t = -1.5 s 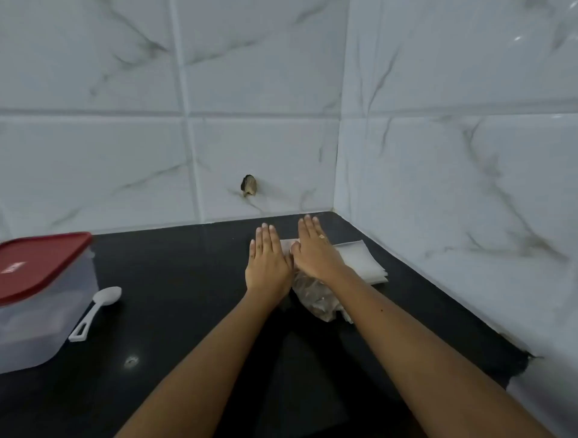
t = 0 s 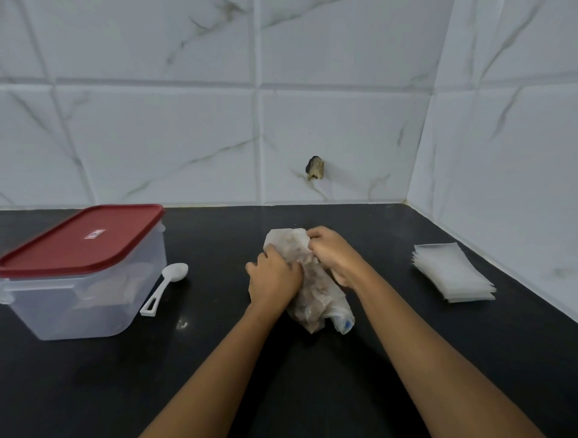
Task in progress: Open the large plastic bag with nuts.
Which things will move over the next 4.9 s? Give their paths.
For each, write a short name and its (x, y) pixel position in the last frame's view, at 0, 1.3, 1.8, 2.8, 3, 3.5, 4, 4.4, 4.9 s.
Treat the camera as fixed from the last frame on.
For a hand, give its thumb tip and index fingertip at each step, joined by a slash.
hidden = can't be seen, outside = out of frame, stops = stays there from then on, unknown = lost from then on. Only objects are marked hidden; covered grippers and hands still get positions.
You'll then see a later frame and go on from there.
large zip bag of nuts: (312, 284) (313, 285) (324, 290) (329, 284) (334, 286) (327, 282) (318, 281) (316, 281) (313, 278)
left hand: (295, 256)/(271, 246) (300, 258)/(319, 240) (332, 262)/(323, 241) (346, 257)/(336, 236) (335, 253)/(334, 236) (319, 232)/(324, 237) (319, 239)/(323, 242) (309, 229)/(319, 244) (306, 238)/(312, 245)
right hand: (315, 249)/(305, 248) (314, 254)/(307, 256) (325, 247)/(321, 248) (342, 241)/(332, 243) (337, 242)/(332, 241) (335, 240)/(318, 233) (330, 237)/(323, 233) (314, 245)/(313, 239) (326, 239)/(322, 241)

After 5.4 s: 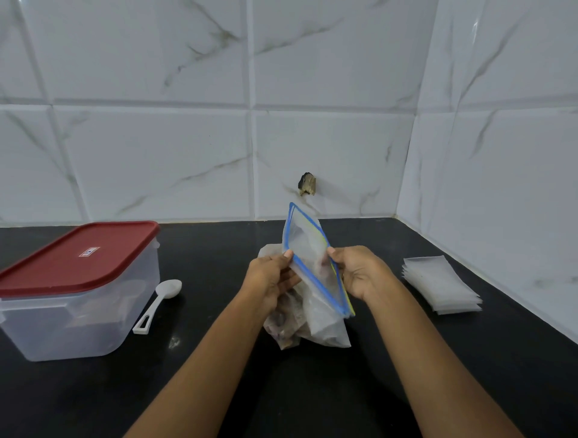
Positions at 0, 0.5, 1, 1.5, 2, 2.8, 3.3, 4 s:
large zip bag of nuts: (305, 289) (302, 288) (302, 288) (292, 286) (294, 289) (296, 297) (296, 293) (312, 296)
left hand: (293, 253)/(297, 258) (285, 244)/(293, 257) (270, 247)/(273, 255) (258, 265)/(276, 255) (271, 242)/(271, 255) (271, 253)/(276, 267) (264, 263)/(272, 256) (299, 271)/(272, 294)
right hand: (327, 253)/(320, 256) (323, 254)/(330, 257) (337, 264)/(329, 258) (326, 247)/(325, 254) (320, 240)/(321, 250) (328, 238)/(335, 253) (329, 266)/(321, 265) (322, 260)/(341, 272)

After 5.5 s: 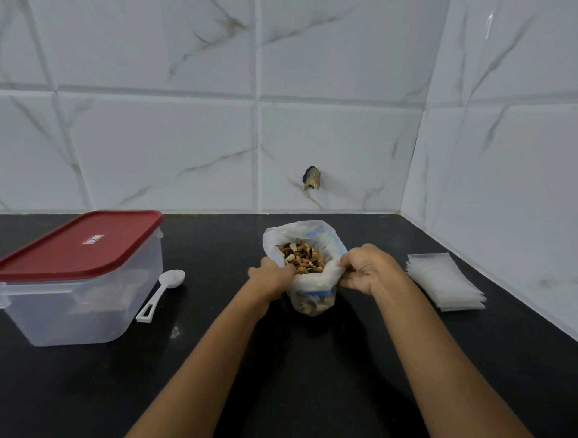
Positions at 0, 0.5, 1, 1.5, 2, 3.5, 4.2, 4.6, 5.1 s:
large zip bag of nuts: (307, 267) (311, 259) (316, 274) (325, 284) (321, 290) (324, 302) (328, 287) (326, 287) (328, 281)
left hand: (291, 267)/(274, 264) (291, 268)/(296, 264) (290, 270)/(304, 270) (285, 247)/(276, 254) (294, 250)/(293, 262) (297, 255)/(284, 252) (327, 287)/(305, 258) (327, 313)/(313, 268) (328, 304)/(292, 247)
right hand: (338, 267)/(339, 255) (351, 273)/(335, 259) (347, 254)/(347, 258) (351, 245)/(354, 248) (346, 253)/(339, 258) (340, 255)/(353, 266) (351, 258)/(362, 266) (363, 286)/(347, 284) (362, 282)/(351, 276)

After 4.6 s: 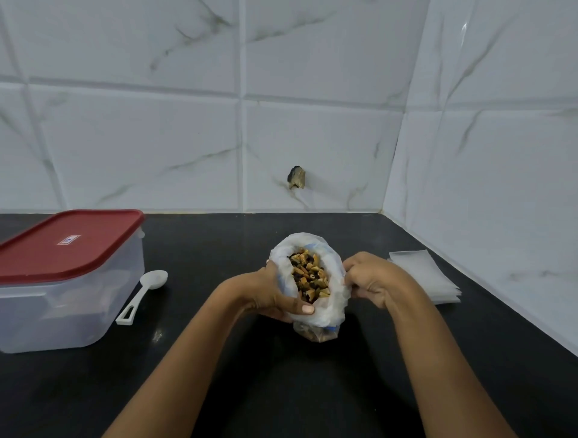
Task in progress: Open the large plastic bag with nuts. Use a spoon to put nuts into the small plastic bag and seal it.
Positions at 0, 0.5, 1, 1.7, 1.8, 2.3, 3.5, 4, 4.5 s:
large zip bag of nuts: (311, 284) (313, 279) (314, 279) (358, 278) (365, 278) stops
small clear plastic bag: hidden hidden hidden hidden hidden hidden (360, 221) (260, 270) (245, 281)
left hand: (312, 309)/(298, 266) (313, 301)/(278, 246) (315, 303)/(284, 247) (373, 290)/(329, 246) (366, 267)/(328, 237) (428, 276)/(396, 246) (335, 227)/(328, 199) (243, 269)/(247, 249) (210, 271)/(198, 247)
right hand: (346, 283)/(332, 282) (346, 279)/(335, 273) (340, 268)/(335, 256) (390, 258)/(379, 250) (402, 241)/(395, 229) (456, 261)/(438, 259) (375, 236)/(363, 212) (277, 275)/(274, 259) (245, 261)/(235, 254)

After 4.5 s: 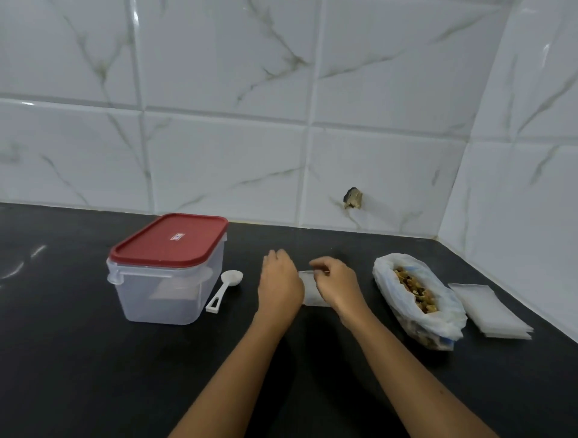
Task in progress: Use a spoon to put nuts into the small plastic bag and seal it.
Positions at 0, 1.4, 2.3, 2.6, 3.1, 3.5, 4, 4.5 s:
white plastic spoon: (225, 286) (349, 243) (386, 245) (387, 246) (386, 243) (424, 265) (421, 279) (415, 280)
small clear plastic bag: (312, 289) (322, 291) (357, 274) (360, 280) (359, 277) (372, 284) (375, 285) (379, 291)
left hand: (284, 275)/(273, 253) (307, 269)/(314, 267) (360, 259)/(369, 255) (378, 268)/(373, 255) (386, 294)/(373, 261) (397, 297)/(382, 269) (401, 298)/(387, 270) (404, 303)/(386, 273)
right hand: (313, 271)/(303, 263) (349, 256)/(341, 247) (367, 266)/(376, 256) (366, 264)/(375, 257) (374, 260)/(376, 257) (436, 268)/(430, 263) (430, 279)/(431, 275) (429, 279)/(428, 281)

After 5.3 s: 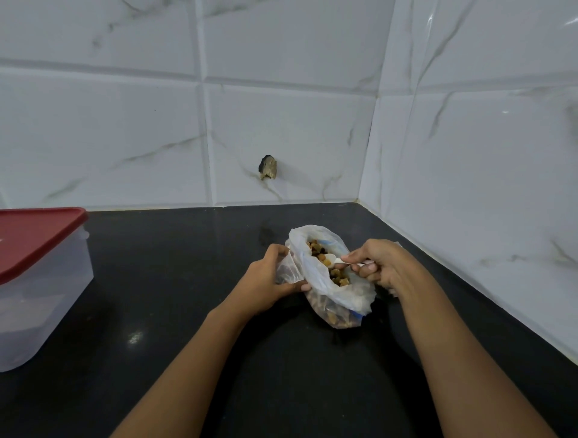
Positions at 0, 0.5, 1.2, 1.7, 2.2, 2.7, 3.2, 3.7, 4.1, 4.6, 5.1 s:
white plastic spoon: (341, 262) (334, 259) (341, 239) (297, 248) (280, 243) (331, 251) (324, 254) (334, 261) (338, 257) (341, 239) (296, 240)
small clear plastic bag: (288, 271) (282, 266) (272, 250) (274, 257) (272, 260) (281, 261) (284, 266) (283, 266) (280, 261) (283, 256) (276, 256)
left hand: (311, 282)/(293, 249) (311, 270)/(298, 248) (302, 260)/(289, 227) (305, 268)/(293, 233) (301, 261)/(286, 236) (313, 259)/(287, 234) (307, 268)/(289, 241) (307, 268)/(291, 241) (309, 260)/(287, 236) (311, 261)/(294, 232) (307, 256)/(288, 232)
right hand: (344, 264)/(338, 271) (339, 259)/(340, 267) (348, 240)/(341, 248) (302, 245)/(296, 255) (294, 242)/(279, 234) (342, 246)/(337, 248) (335, 253)/(334, 254) (337, 262)/(333, 267) (343, 257)/(335, 264) (349, 241)/(339, 248) (306, 238)/(299, 245)

